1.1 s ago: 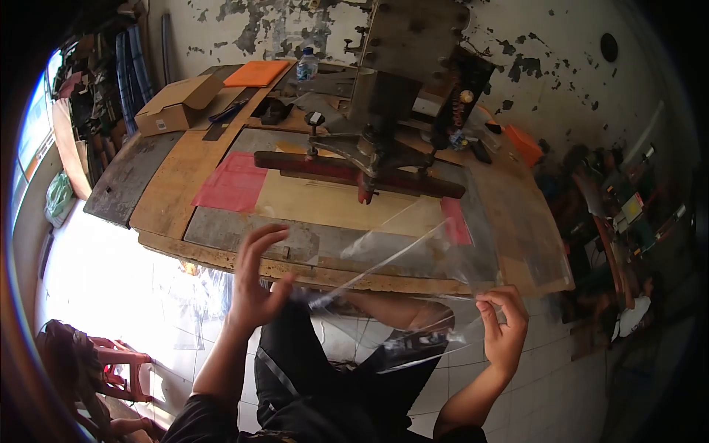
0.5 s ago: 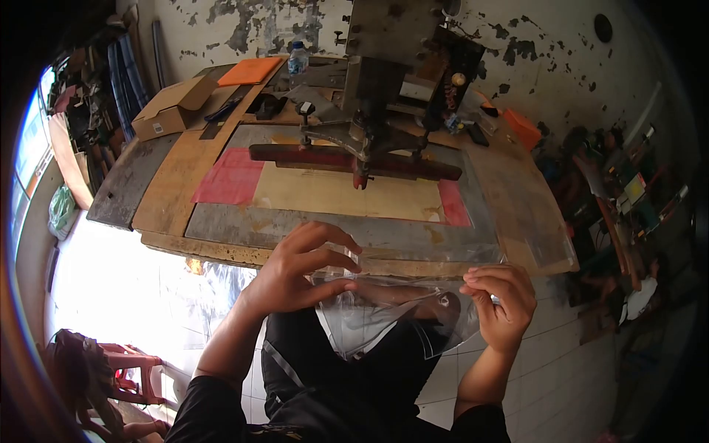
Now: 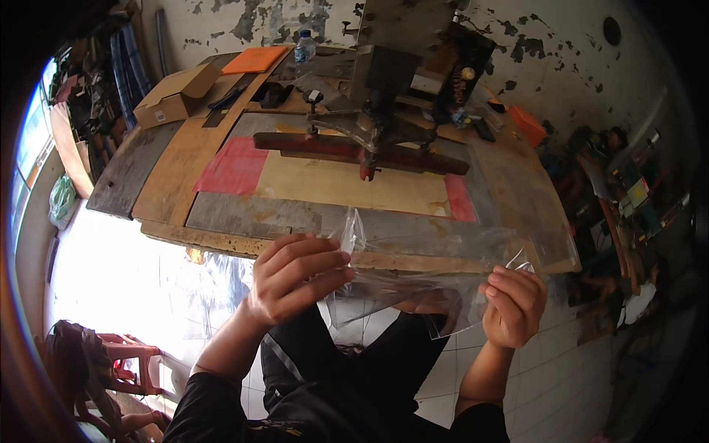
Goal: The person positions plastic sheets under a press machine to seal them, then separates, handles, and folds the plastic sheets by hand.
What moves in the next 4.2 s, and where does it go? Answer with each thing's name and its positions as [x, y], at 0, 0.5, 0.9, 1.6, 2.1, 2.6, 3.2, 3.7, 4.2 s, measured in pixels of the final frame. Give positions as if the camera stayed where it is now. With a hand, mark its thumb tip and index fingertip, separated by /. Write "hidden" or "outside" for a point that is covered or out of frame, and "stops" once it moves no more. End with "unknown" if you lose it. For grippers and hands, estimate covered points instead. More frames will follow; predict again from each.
clear plastic sleeve: [421, 275] [420, 270] [420, 270] [426, 269] [408, 295] [428, 306] [404, 307] [358, 314] [354, 316]
left hand: [341, 282]/[347, 271] [329, 293]/[341, 295] [333, 291]/[341, 293] [351, 294]/[370, 295] [319, 254]/[354, 237] [336, 301]/[341, 282] [356, 345]/[348, 277] [295, 311]/[298, 266] [288, 324]/[304, 290]
right hand: [476, 285]/[489, 292] [488, 286]/[494, 298] [490, 285]/[500, 295] [490, 299]/[499, 310] [505, 291]/[507, 301] [516, 285]/[511, 292] [476, 279]/[485, 285] [427, 318]/[456, 248] [425, 314]/[441, 300]

